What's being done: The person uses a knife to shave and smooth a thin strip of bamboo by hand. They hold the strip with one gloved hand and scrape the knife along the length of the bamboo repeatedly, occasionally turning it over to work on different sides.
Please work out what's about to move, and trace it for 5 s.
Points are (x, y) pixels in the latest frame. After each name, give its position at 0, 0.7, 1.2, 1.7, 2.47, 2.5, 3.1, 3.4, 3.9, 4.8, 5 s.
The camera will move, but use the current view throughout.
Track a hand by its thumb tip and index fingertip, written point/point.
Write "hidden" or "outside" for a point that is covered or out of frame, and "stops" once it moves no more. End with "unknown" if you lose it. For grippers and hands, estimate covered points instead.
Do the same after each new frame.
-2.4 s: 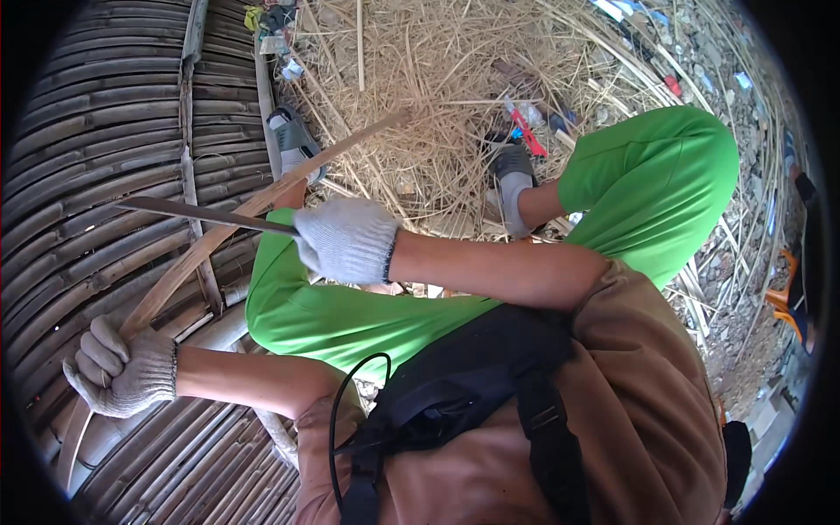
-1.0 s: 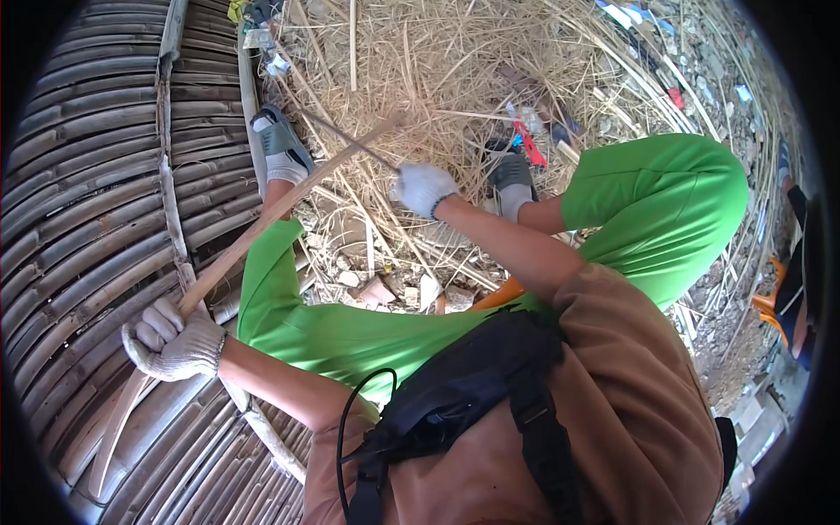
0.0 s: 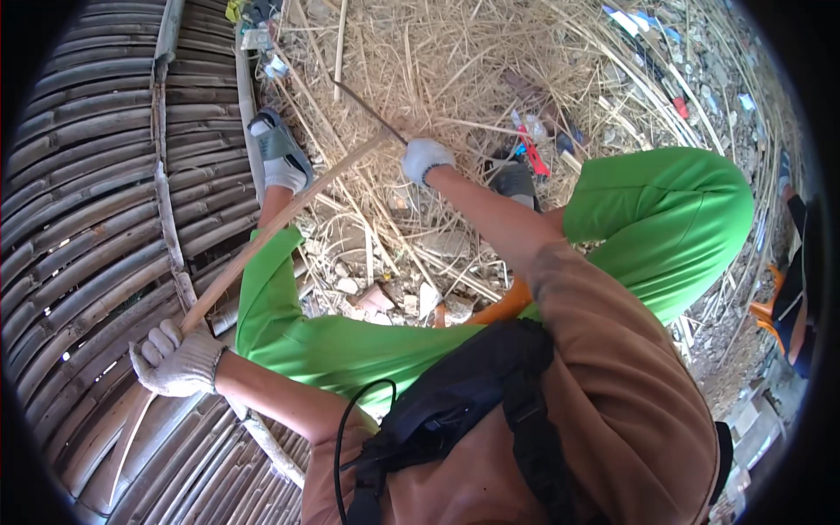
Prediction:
long flat bamboo strip: (239, 264) (245, 258) (246, 255) (243, 257) (245, 265) (238, 267) (218, 273) (271, 276) (223, 230) (197, 452) (196, 420)
long dark machete: (379, 119) (381, 116) (379, 117) (375, 114) (389, 103) (387, 104) (392, 119) (399, 120) (416, 124) (412, 145) (412, 145)
left hand: (136, 341)/(157, 360) (134, 345)/(154, 362) (126, 358)/(156, 374) (129, 364)/(140, 369) (134, 367)/(157, 379) (134, 367)/(162, 383) (106, 354)/(129, 362) (116, 396)/(166, 419) (104, 359)/(92, 330) outside outside/(156, 512)
right hand: (404, 158)/(412, 159) (410, 158)/(413, 156) (411, 155)/(416, 152) (398, 149)/(403, 148) (407, 150)/(410, 148) (405, 153)/(409, 151) (410, 156)/(415, 154) (414, 152)/(418, 158) (426, 156)/(433, 158) (538, 121)/(554, 120) (535, 136)/(552, 129)

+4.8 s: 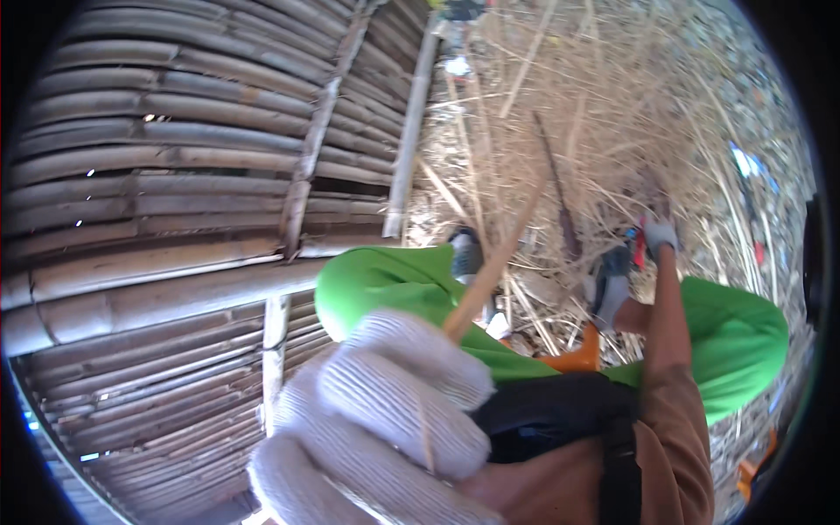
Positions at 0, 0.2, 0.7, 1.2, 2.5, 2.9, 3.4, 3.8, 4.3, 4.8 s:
long flat bamboo strip: (478, 293) (424, 280) (299, 308) (325, 340) (326, 272) (448, 226) (491, 304) (484, 233) (517, 197) (616, 189)
red utility knife: (640, 244) (634, 228) (631, 221) (684, 228) (721, 265) (702, 236) (554, 214) (665, 183) (728, 155) (752, 156)
left hand: (319, 511)/(300, 467) (257, 443)/(232, 385) (176, 374)/(139, 300) (168, 410)/(130, 348) (107, 448)/(126, 462) (349, 258)/(359, 239) (467, 386)/(464, 337) (458, 290)/(459, 278) (488, 275)/(492, 278) (554, 288)/(553, 271)
right hand: (641, 214)/(652, 219) (634, 226)/(648, 226) (629, 219)/(648, 224) (681, 216)/(679, 206) (676, 230)/(678, 218) (646, 193)/(650, 185) (508, 184)/(516, 182) (633, 155)/(638, 142) (689, 129)/(691, 127) (669, 86)/(664, 101)

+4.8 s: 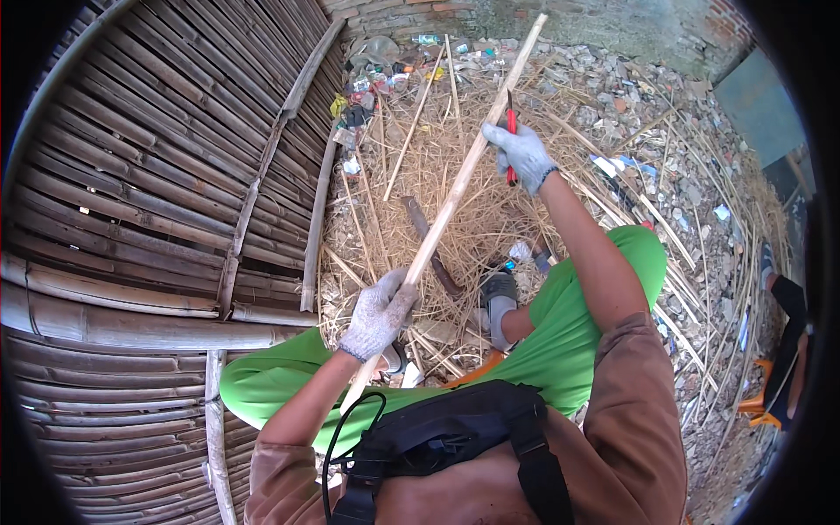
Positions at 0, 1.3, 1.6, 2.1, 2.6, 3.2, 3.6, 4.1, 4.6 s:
long flat bamboo strip: (448, 210) (447, 228) (458, 167) (379, 102) (180, 82) (405, 264) (422, 273) (443, 282) (413, 294)
red utility knife: (512, 131) (541, 134) (543, 131) (477, 158) (454, 170) (489, 166) (468, 174) (496, 170) (443, 270)
left hand: (411, 289)/(415, 282) (337, 294)/(347, 277) (385, 250)/(384, 239) (303, 68)/(319, 68) unknown
right hand: (481, 125)/(487, 139) (520, 119)/(524, 132) (526, 113)/(526, 126) (455, 155)/(451, 165) (432, 179)/(440, 187) (473, 148)/(468, 169) (445, 173)/(446, 188) (475, 168)/(478, 177) (437, 277)/(456, 276)

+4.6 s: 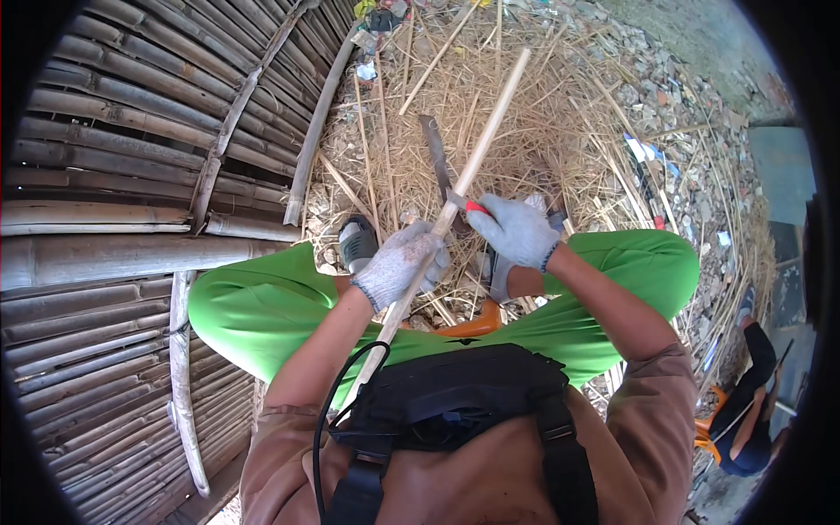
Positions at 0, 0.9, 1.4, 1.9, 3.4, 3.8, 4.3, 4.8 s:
long flat bamboo strip: (440, 230) (443, 239) (443, 240) (451, 240) (465, 258) (435, 239) (425, 224) (429, 226)
red utility knife: (478, 210) (465, 231) (466, 232) (486, 200) (564, 153) (538, 168) (500, 189) (457, 214)
left hand: (439, 236)/(445, 241) (444, 244)/(449, 256) (443, 243)/(448, 257) (441, 257)/(447, 272) (443, 282)/(448, 301) (435, 254)/(440, 262) (427, 239)/(428, 244) (431, 238)/(432, 246)
right hand: (472, 216)/(487, 219) (453, 239)/(474, 239) (457, 241)/(475, 236) (480, 205)/(496, 210) (556, 144)/(563, 155) (529, 154)/(534, 163) (471, 190)/(482, 204) (450, 221)/(469, 218)

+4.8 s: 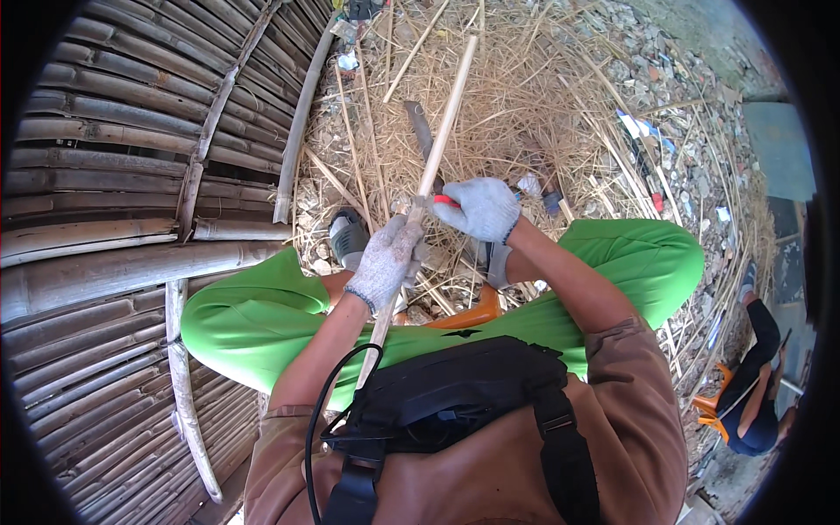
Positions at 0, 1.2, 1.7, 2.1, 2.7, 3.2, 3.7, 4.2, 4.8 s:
long flat bamboo strip: (416, 217) (434, 217) (424, 231) (423, 217) (434, 241) (401, 197) (392, 204) (386, 213) (389, 213)
red utility knife: (445, 201) (473, 168) (456, 189) (445, 204) (520, 134) (467, 52) (436, 121) (431, 134) (423, 167)
left hand: (419, 229)/(420, 236) (425, 251)/(428, 260) (424, 247)/(426, 257) (421, 242)/(425, 246) (427, 268)/(432, 268) (394, 249)/(405, 221) (385, 265)/(394, 274) (376, 271)/(367, 269) (382, 270)/(379, 267)
right hand: (438, 209)/(457, 205) (459, 178)/(480, 184) (444, 197)/(471, 204) (437, 209)/(458, 206) (508, 132)/(520, 146) (430, 61)/(450, 80) (433, 135)/(461, 128) (418, 147)/(462, 149) (409, 182)/(453, 172)

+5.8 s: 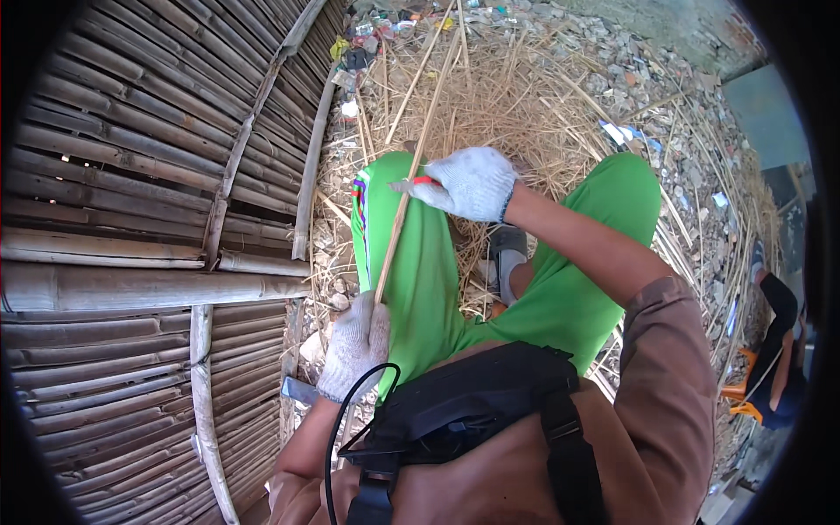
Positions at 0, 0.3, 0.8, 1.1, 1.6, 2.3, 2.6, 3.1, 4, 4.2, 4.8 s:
long flat bamboo strip: (395, 234) (380, 236) (399, 257) (412, 232) (444, 183) (421, 194) (423, 196) (455, 211) (438, 197) (436, 202) (431, 205)
red utility knife: (424, 181) (409, 180) (487, 65) (482, 77) (474, 101) (437, 180) (441, 178) (510, 88) (446, 200) (461, 166) (450, 192)
left hand: (381, 308)/(377, 310) (368, 325)/(366, 318) (375, 363)/(374, 353) (377, 357)/(379, 340) (453, 215)/(453, 192) (427, 203)/(434, 206) (430, 205)/(437, 207) (453, 234)/(459, 241) (433, 217)/(439, 213) (434, 222)/(437, 218) (432, 214)/(441, 214)
right hand: (416, 192)/(445, 185) (401, 192)/(437, 184) (472, 66)/(499, 78) (567, 38)/(589, 49) (453, 105)/(456, 123) (434, 190)/(453, 181) (439, 190)/(457, 177) (498, 87)/(522, 108) (440, 210)/(461, 205) (453, 173)/(476, 174) (445, 196)/(470, 191)

